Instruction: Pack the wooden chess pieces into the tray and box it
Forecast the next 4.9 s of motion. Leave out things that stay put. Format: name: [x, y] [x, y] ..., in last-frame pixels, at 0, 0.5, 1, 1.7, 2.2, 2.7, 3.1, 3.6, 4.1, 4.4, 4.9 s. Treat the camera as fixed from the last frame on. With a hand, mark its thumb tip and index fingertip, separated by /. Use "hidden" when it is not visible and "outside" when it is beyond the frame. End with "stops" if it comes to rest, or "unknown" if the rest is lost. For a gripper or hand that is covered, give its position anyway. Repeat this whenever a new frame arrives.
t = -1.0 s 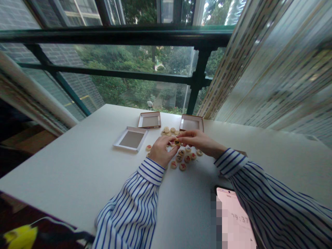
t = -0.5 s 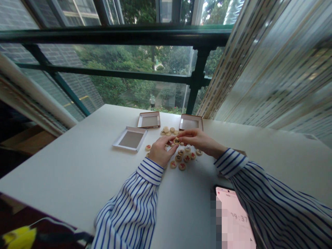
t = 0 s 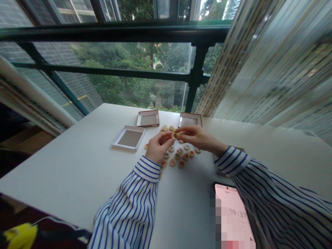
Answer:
round wooden chess piece with black character: [175, 136] [175, 136] [181, 140] [179, 142] [177, 144] [177, 144] [177, 144] [177, 144] [177, 144] hidden hidden
round wooden chess piece: hidden hidden hidden hidden hidden hidden [182, 137] [181, 134] [181, 133] [183, 133] [187, 132]
left hand: [176, 140]/[173, 134] [174, 138]/[173, 133] [167, 134]/[166, 133] [168, 135]/[167, 133] [167, 136]/[167, 134] [170, 139]/[171, 136] [169, 139]/[171, 136] [171, 139]/[171, 137] [174, 142]/[174, 137] stops
right hand: [177, 137]/[173, 135] [177, 140]/[173, 135] [179, 143]/[180, 142] [178, 145]/[179, 144] [182, 141]/[180, 139] [182, 142]/[182, 140] [183, 141]/[183, 141] [180, 137]/[179, 137] [182, 134]/[178, 133] [184, 132]/[179, 129] [188, 132]/[185, 129]

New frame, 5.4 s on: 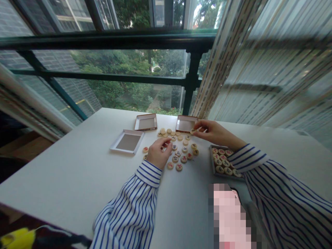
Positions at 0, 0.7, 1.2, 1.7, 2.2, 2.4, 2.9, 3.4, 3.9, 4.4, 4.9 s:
round wooden chess piece: [192, 132] [210, 122] [196, 126] [193, 128] [184, 138] [181, 141] [180, 143] hidden hidden hidden hidden
round wooden chess piece with red character: hidden hidden hidden hidden hidden hidden hidden hidden [162, 133] [160, 122] [168, 122]
left hand: [172, 144]/[172, 140] [174, 122]/[172, 121] [164, 123]/[164, 120] [157, 130]/[158, 127] [152, 131]/[153, 127] [153, 131]/[154, 127] [160, 131]/[160, 125] [165, 133]/[165, 129] [164, 132]/[165, 132] [163, 121]/[163, 123] [168, 119]/[169, 122]
right hand: [194, 134]/[194, 131] [209, 121]/[209, 121] [194, 129]/[191, 128] [194, 131]/[193, 133] [186, 140]/[185, 141] [182, 143]/[180, 143] [179, 145]/[182, 146] [180, 137]/[179, 135] [180, 135]/[179, 133] [181, 130]/[179, 130] [177, 125]/[174, 120]

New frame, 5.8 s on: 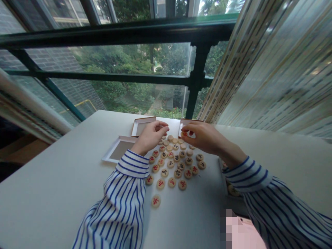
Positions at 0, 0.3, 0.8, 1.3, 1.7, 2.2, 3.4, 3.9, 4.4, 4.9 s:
round wooden chess piece with red character: [185, 133] [198, 140] [200, 147] hidden hidden hidden hidden hidden hidden hidden
round wooden chess piece with black character: hidden hidden hidden hidden [170, 140] [169, 128] [178, 130] [158, 140] [154, 146] [154, 147]
left hand: [171, 128]/[170, 127] [168, 129]/[167, 127] [165, 133]/[166, 130] [170, 140]/[172, 137] [173, 138]/[174, 139] [169, 126]/[170, 129] [179, 128]/[178, 129] [161, 141]/[161, 142] [155, 144]/[155, 145] [155, 145]/[154, 147]
right hand: [183, 136]/[182, 134] [198, 143]/[198, 145] [203, 150]/[203, 150] [197, 148]/[201, 148] [194, 145]/[199, 147] [190, 136]/[192, 139] [180, 134]/[177, 130] [181, 137]/[179, 132] [192, 146]/[194, 148] [193, 153]/[188, 150]

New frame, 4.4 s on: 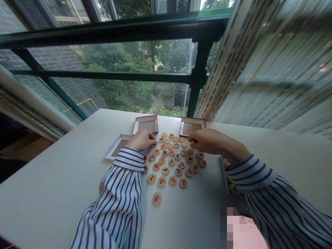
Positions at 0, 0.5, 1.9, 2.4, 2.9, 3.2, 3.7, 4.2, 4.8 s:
round wooden chess piece with black character: hidden hidden hidden [186, 140] [185, 140] [185, 137] [184, 136] [183, 134] [194, 136]
left hand: [156, 142]/[156, 144] [156, 143]/[155, 145] [159, 128]/[159, 130] [161, 126]/[161, 125] [171, 130]/[171, 127] [181, 137]/[180, 134] [186, 139]/[184, 135] [184, 137]/[182, 133] [195, 140]/[191, 135]
right hand: [194, 144]/[195, 147] [194, 151]/[189, 149] [195, 149]/[194, 151] [189, 145]/[188, 149] [188, 139]/[181, 138] [187, 136]/[184, 134] [187, 133]/[186, 133] [190, 131]/[189, 130] [228, 132]/[225, 131]

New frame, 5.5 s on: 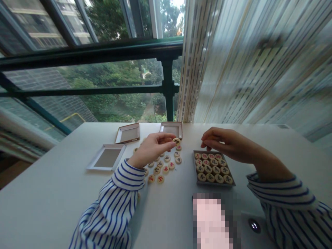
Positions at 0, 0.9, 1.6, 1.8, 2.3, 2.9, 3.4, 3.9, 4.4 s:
round wooden chess piece with black character: [177, 140] [197, 136] [199, 139] [198, 139] [198, 138] [199, 139] [200, 139] [199, 140] [201, 142]
left hand: [177, 144]/[178, 138] [199, 136]/[197, 135] [200, 136]/[197, 138] [199, 135]/[198, 139] [197, 134]/[198, 138] [198, 136]/[199, 138] [199, 136]/[200, 138] [198, 137]/[199, 139] [200, 141]/[201, 144]
right hand: [205, 144]/[203, 144] [201, 138]/[199, 140] [202, 140]/[199, 142] [200, 142]/[198, 139] [202, 141]/[197, 137] [202, 141]/[198, 138] [203, 139]/[199, 138] [202, 143]/[197, 138] [203, 144]/[198, 143]

